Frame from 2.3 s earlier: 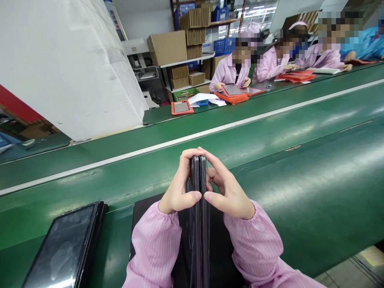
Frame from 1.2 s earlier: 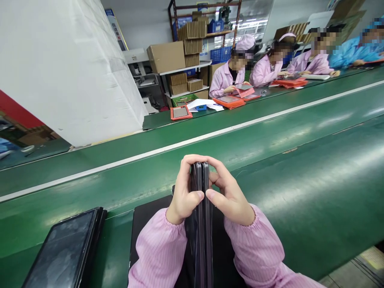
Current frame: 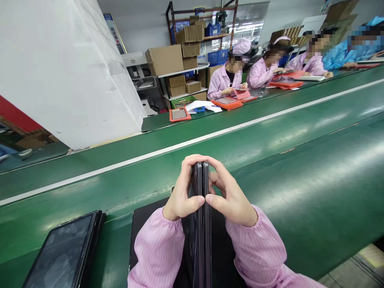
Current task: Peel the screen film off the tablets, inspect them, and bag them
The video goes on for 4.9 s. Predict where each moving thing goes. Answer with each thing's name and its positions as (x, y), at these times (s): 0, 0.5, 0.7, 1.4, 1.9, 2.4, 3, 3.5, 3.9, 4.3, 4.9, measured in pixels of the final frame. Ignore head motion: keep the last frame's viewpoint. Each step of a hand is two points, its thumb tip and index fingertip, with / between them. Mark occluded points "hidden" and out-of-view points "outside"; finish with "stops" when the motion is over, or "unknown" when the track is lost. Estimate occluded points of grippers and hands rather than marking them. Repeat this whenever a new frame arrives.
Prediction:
dark grey tablet: (197, 224) (199, 229) (200, 228) (202, 232) (213, 234) (204, 226) (182, 208) (190, 212) (193, 208) (196, 209) (204, 202)
dark grey tablet: (208, 224) (211, 229) (212, 228) (214, 232) (224, 235) (222, 222) (189, 203) (199, 208) (204, 204) (207, 205) (213, 197)
left hand: (209, 199)/(207, 160) (209, 195)/(207, 170) (209, 195)/(208, 171) (214, 196)/(211, 176) (219, 201)/(219, 179) (175, 150)/(188, 164) (158, 147)/(180, 158) (170, 153)/(188, 163) (196, 165)/(196, 158) (199, 165)/(198, 158) (199, 161)/(197, 156)
right hand: (203, 194)/(198, 158) (206, 190)/(200, 167) (205, 191)/(201, 167) (207, 191)/(203, 170) (220, 183)/(214, 178) (207, 217)/(212, 184) (195, 250)/(187, 173) (204, 204)/(191, 167) (203, 206)/(198, 161) (203, 211)/(197, 163) (211, 204)/(199, 163)

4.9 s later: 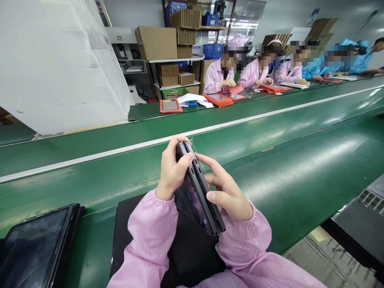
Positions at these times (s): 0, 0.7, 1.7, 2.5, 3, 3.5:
dark grey tablet: (194, 192) (195, 197) (197, 214) (182, 198) (179, 192) (181, 199)
dark grey tablet: (204, 187) (203, 192) (209, 212) (189, 191) (185, 187) (187, 194)
left hand: (192, 153)/(190, 147) (180, 146)/(191, 149) (178, 155)/(194, 157) unknown
right hand: (202, 194)/(192, 154) (203, 196)/(194, 157) (200, 207)/(200, 156) (202, 242)/(178, 195) (194, 206)/(183, 200) (200, 214)/(184, 204)

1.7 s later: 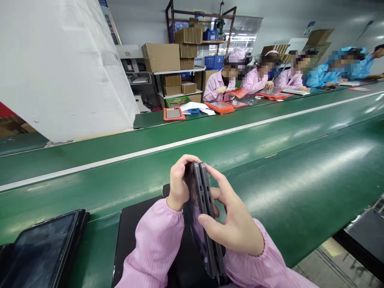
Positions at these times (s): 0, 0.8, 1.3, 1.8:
dark grey tablet: (199, 220) (185, 205) (181, 198) (183, 206)
dark grey tablet: (211, 218) (191, 197) (188, 194) (190, 201)
right hand: (201, 213)/(201, 163) (205, 250)/(181, 201) (196, 213)/(185, 206) (202, 221)/(187, 211)

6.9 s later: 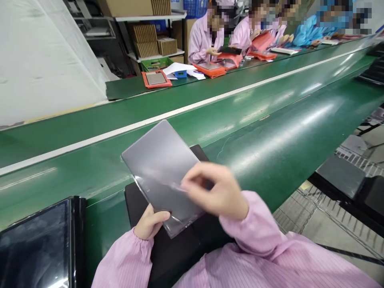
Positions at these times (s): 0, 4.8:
right hand: (184, 186)/(185, 191) (161, 203)/(158, 189)

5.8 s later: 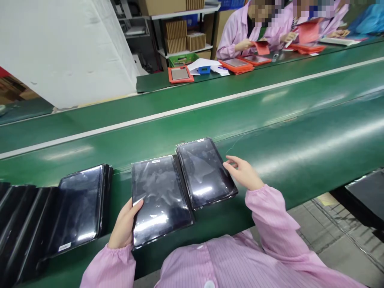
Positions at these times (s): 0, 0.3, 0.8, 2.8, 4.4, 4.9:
dark grey tablet: (161, 200) (164, 197) (163, 195) (285, 162) (310, 157) (297, 133)
dark grey tablet: (205, 172) (208, 172) (206, 168) (370, 135) hidden hidden
left hand: (144, 198)/(144, 193) (149, 195)/(144, 191) (149, 192)/(135, 180) (279, 147)/(269, 137) unknown
right hand: (223, 163)/(223, 158) (214, 166)/(216, 164) (214, 163)/(217, 157) unknown

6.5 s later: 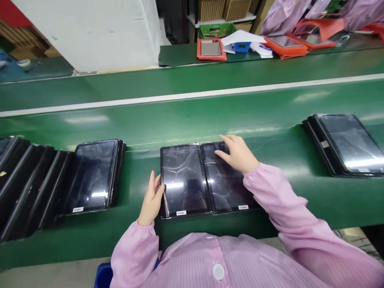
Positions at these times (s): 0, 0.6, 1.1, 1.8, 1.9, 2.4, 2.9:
clear screen film: (184, 180) (182, 180) (195, 180) (182, 183) (181, 184) (163, 214) hidden
left hand: (163, 184)/(153, 171) (169, 201)/(164, 184) (168, 218)/(165, 187) (166, 206)/(166, 186) (164, 194)/(164, 188) (169, 197)/(162, 186) (167, 190)/(156, 177)
right hand: (216, 152)/(219, 137) (193, 154)/(191, 154) (199, 147)/(208, 149) (197, 153)/(205, 154) (193, 166)/(193, 169) (172, 226)/(170, 234) unknown

